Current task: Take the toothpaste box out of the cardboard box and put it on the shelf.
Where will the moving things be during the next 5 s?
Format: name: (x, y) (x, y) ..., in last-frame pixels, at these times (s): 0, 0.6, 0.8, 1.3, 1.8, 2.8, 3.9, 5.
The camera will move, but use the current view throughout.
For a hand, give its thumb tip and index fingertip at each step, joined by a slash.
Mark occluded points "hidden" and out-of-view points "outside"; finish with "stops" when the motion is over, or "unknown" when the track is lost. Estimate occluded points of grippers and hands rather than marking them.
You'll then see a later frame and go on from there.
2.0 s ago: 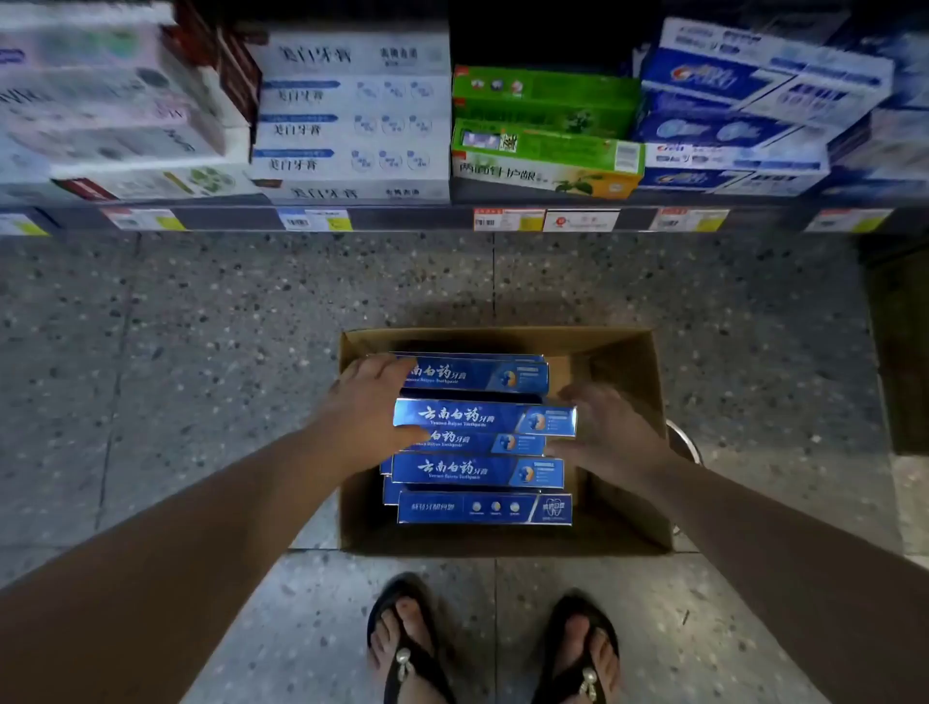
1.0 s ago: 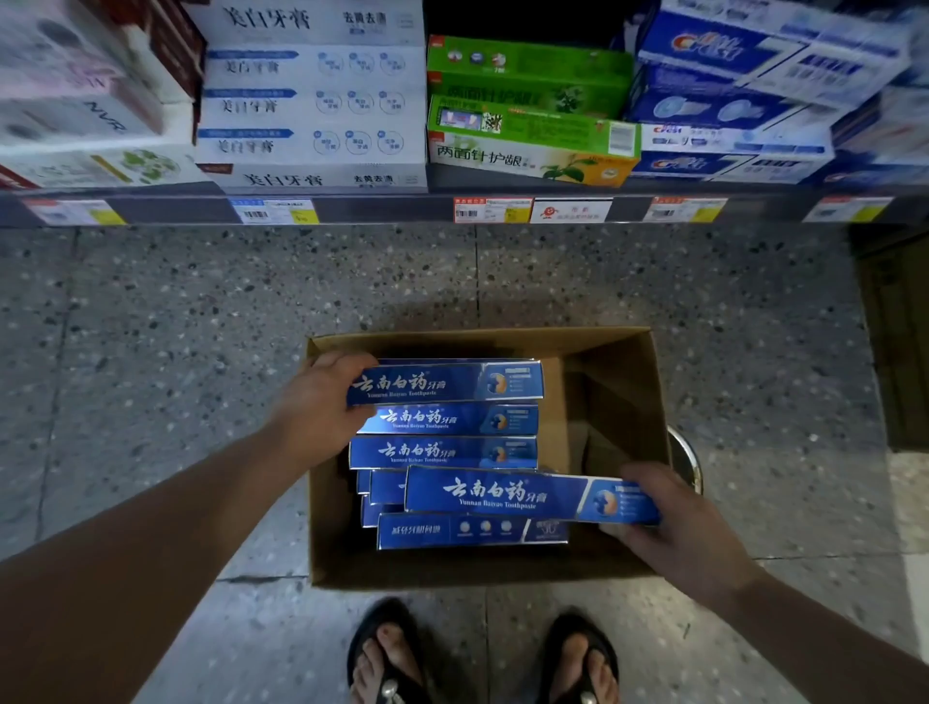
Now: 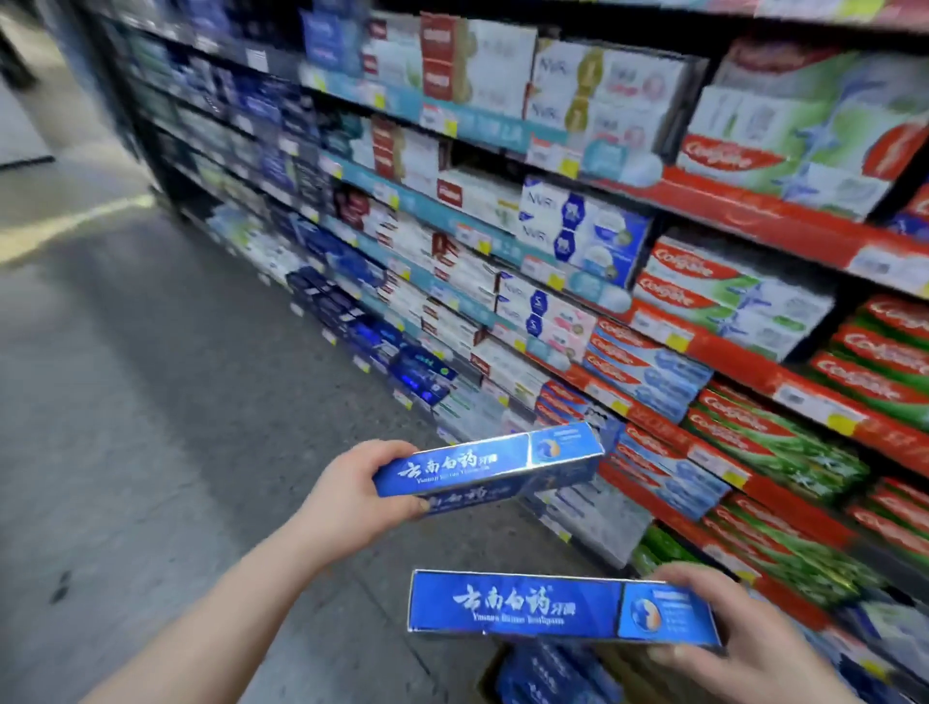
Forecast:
blue toothpaste box: (563, 607) (74, 338) (39, 293) (20, 174) (18, 98) outside outside outside
blue toothpaste box: (489, 467) (11, 291) outside outside outside outside outside outside
left hand: (435, 510)/(431, 463) outside outside outside outside outside outside outside
right hand: (642, 658)/(642, 560) (70, 338)/(167, 311) (79, 285)/(82, 257) (55, 152)/(57, 135) (40, 83)/(49, 74) outside outside outside

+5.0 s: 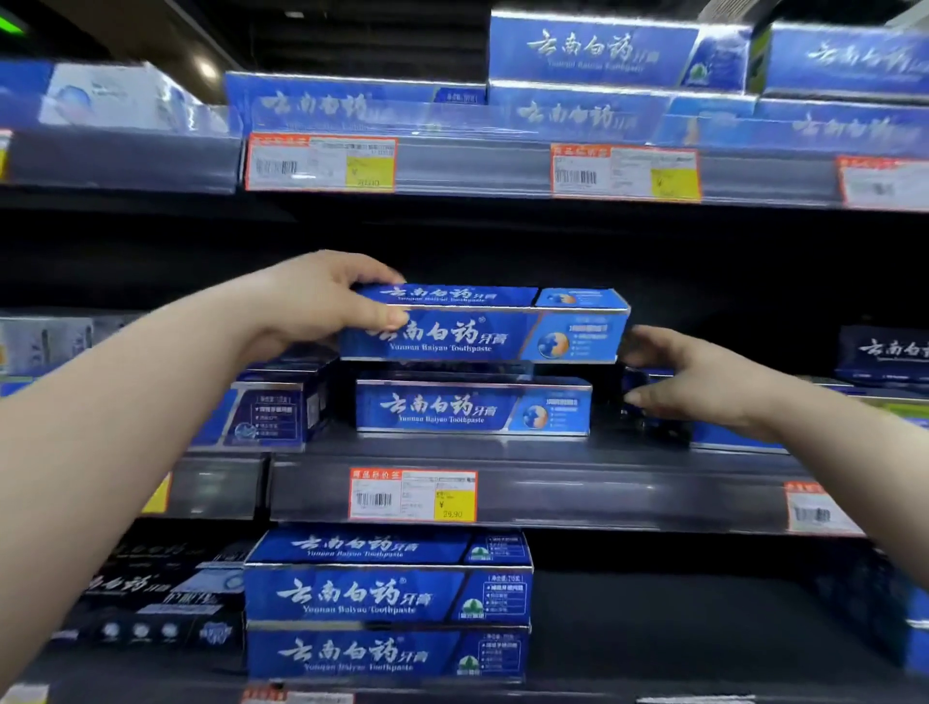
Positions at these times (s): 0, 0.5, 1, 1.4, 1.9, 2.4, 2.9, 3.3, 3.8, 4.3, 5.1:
blue toothpaste box: (473, 408) (473, 408) (472, 406) (473, 408) (474, 405) (471, 399) (453, 406) (453, 406) hidden hidden hidden
blue toothpaste box: (483, 324) (479, 350) (475, 355) (482, 355) (476, 353) (476, 350) (470, 351) (452, 374) hidden hidden hidden
left hand: (410, 321)/(418, 294) (419, 339)/(420, 322) (409, 343)/(420, 318) (399, 395)/(388, 315) (392, 387)/(377, 307) (396, 387)/(383, 314) (412, 340)/(381, 252) (651, 552)/(639, 484) unknown
right hand: (623, 402)/(612, 334) (599, 420)/(604, 353) (563, 399)/(561, 397) (561, 391)/(569, 401) (562, 387)/(576, 403) (554, 385)/(570, 398) (568, 374)/(592, 357) (720, 515)/(729, 448) unknown

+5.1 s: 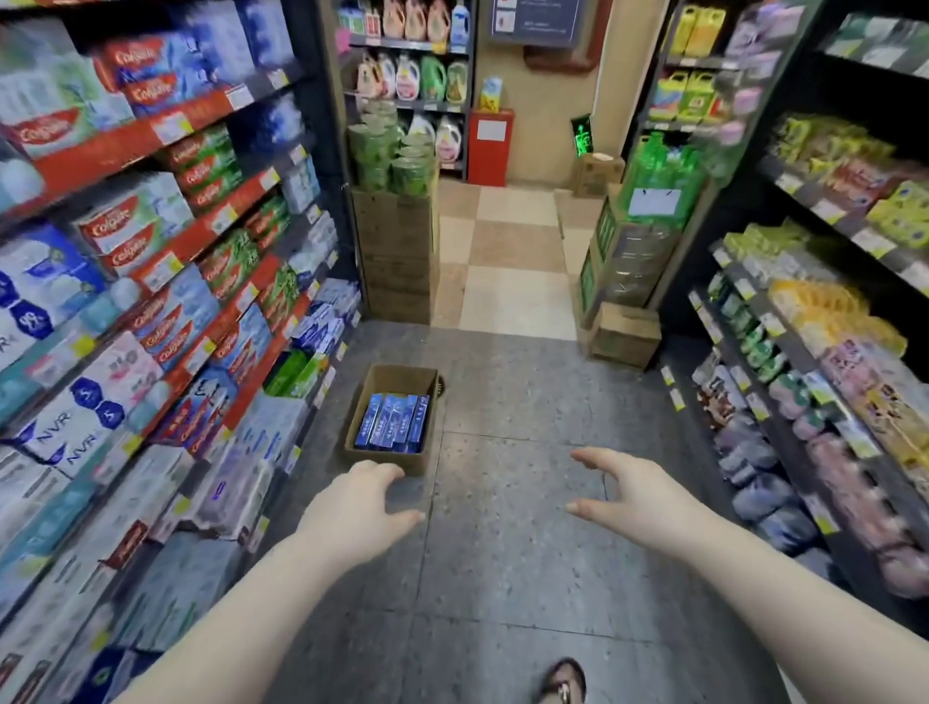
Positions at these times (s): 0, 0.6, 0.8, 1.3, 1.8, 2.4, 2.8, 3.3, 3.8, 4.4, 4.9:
blue toothpaste box: (369, 420) (369, 420) (369, 420) (369, 420) (369, 420) (369, 420) (369, 420) (379, 385) (373, 365) (338, 262) (322, 220)
blue toothpaste box: hidden hidden hidden (395, 421) (395, 421) (395, 421) (395, 421) (396, 421) (382, 405) (363, 304) (384, 277)
left hand: (428, 507)/(404, 464) (454, 330)/(432, 328) (408, 328)/(385, 330) (382, 306)/(363, 313) (402, 351)/(389, 357) (397, 418)/(382, 422) (386, 429)/(369, 433) (392, 434)/(366, 435) (385, 419)/(374, 422) (379, 320)/(362, 329) (419, 304)/(399, 318)
right hand: (561, 504)/(566, 447) (536, 298)/(527, 283) (486, 280)/(474, 270) (429, 278)/(415, 277) (409, 325)/(404, 330) (381, 394)/(368, 396) (380, 404)/(364, 406) (396, 375)/(384, 374) (393, 356)/(380, 355) (355, 259)/(339, 251) (335, 211)/(315, 199)

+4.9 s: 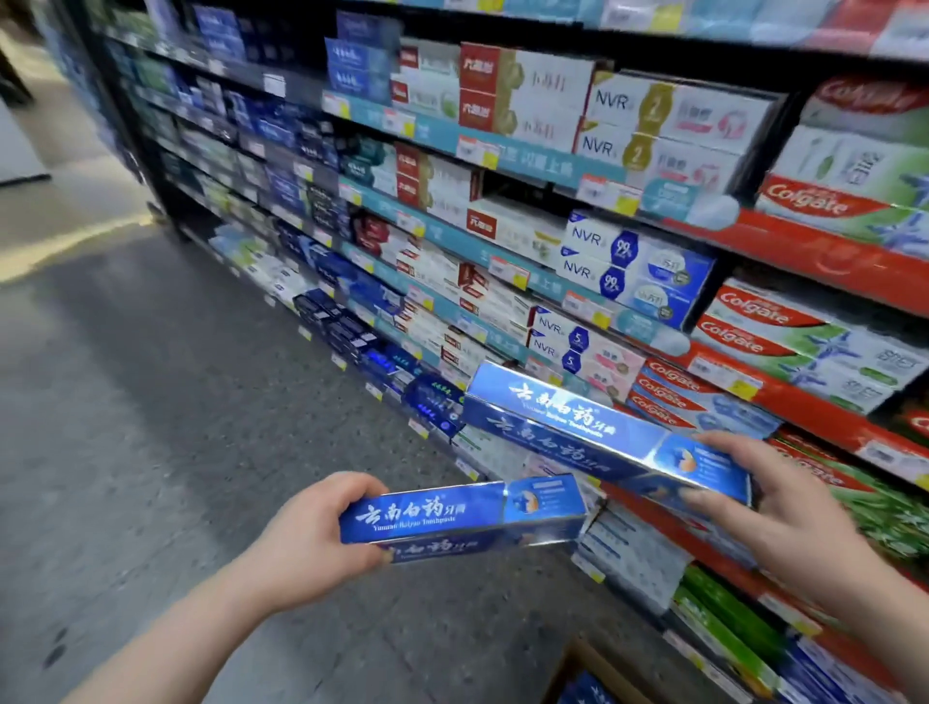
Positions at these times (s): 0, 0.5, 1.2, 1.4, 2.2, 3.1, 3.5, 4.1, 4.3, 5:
blue toothpaste box: (607, 438) (241, 227) (173, 78) (156, 58) outside outside stops
blue toothpaste box: (463, 518) (82, 291) (108, 126) (107, 120) (92, 2) outside outside outside outside outside
left hand: (386, 560)/(390, 518) (12, 329)/(47, 306) (66, 152)/(70, 133) (67, 148)/(66, 126) (76, 17)/(91, 16) outside outside outside outside outside
right hand: (669, 491)/(683, 445) (288, 249)/(302, 218) (206, 76)/(206, 57) (183, 53)/(179, 35) outside outside outside outside outside outside

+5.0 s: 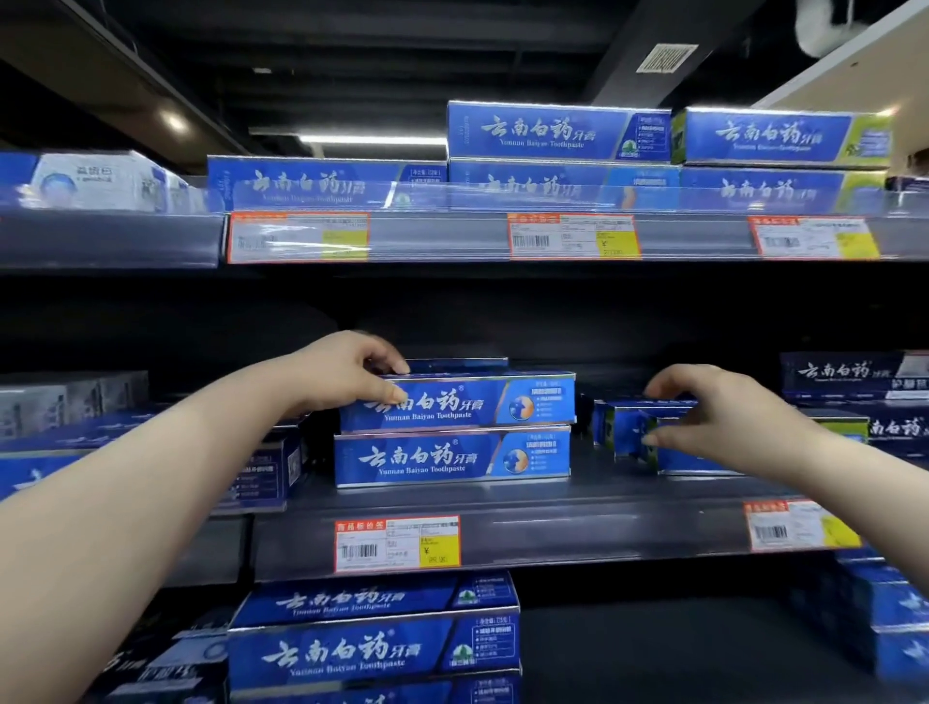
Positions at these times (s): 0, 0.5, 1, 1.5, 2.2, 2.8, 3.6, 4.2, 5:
left hand: (404, 402)/(412, 378) (390, 423)/(356, 358) (374, 423)/(313, 432) (368, 424)/(321, 431) (372, 410)/(327, 402) outside/(690, 651) unknown
right hand: (639, 437)/(639, 396) (555, 434)/(576, 418) (540, 430)/(580, 451) (536, 422)/(580, 448) (535, 422)/(557, 427) outside/(886, 629) unknown

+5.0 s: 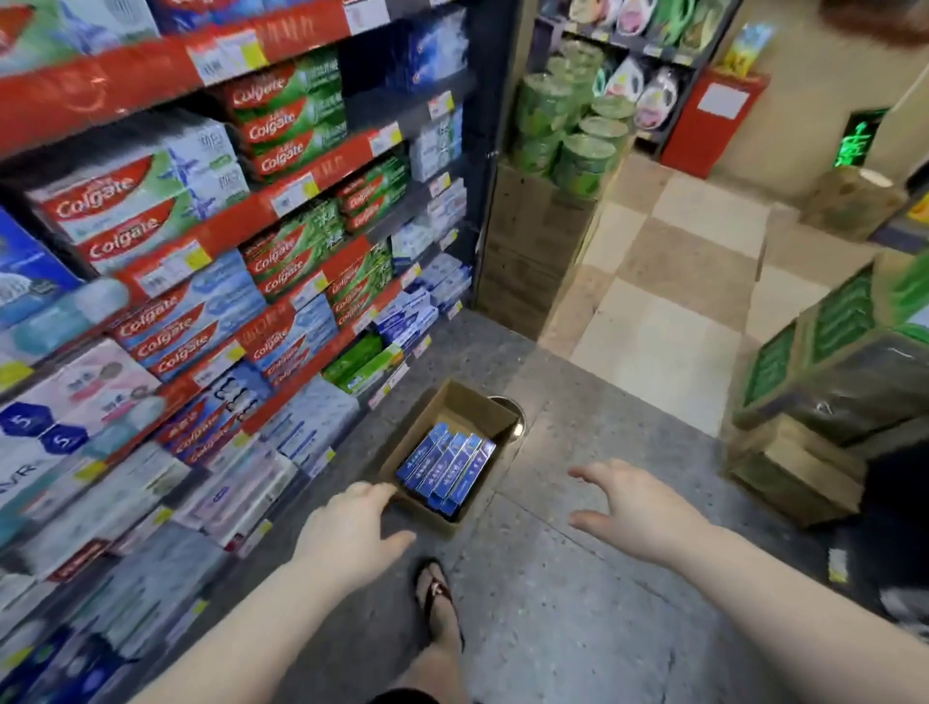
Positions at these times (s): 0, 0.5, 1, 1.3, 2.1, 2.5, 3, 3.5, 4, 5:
blue toothpaste box: (449, 466) (449, 466) (449, 466) (449, 466) (443, 465) (444, 428) (449, 420) (426, 373) (388, 306) hidden
blue toothpaste box: (460, 472) (460, 472) (460, 472) (460, 472) (460, 472) (460, 467) (460, 467) (447, 424) (404, 379) hidden
left hand: (417, 527)/(397, 480) (426, 412)/(404, 399) (438, 417)/(421, 417) (452, 452)/(436, 453) (443, 488)/(431, 483) (452, 482)/(430, 474) (451, 480)/(436, 474) (438, 443)/(430, 434) (418, 399)/(392, 395) unknown
right hand: (562, 512)/(564, 463) (549, 375)/(543, 357) (484, 366)/(474, 368) (465, 393)/(454, 390) (465, 450)/(445, 442) (470, 423)/(457, 414) (473, 416)/(464, 406) (460, 368)/(444, 357) (421, 293)/(406, 279) unknown

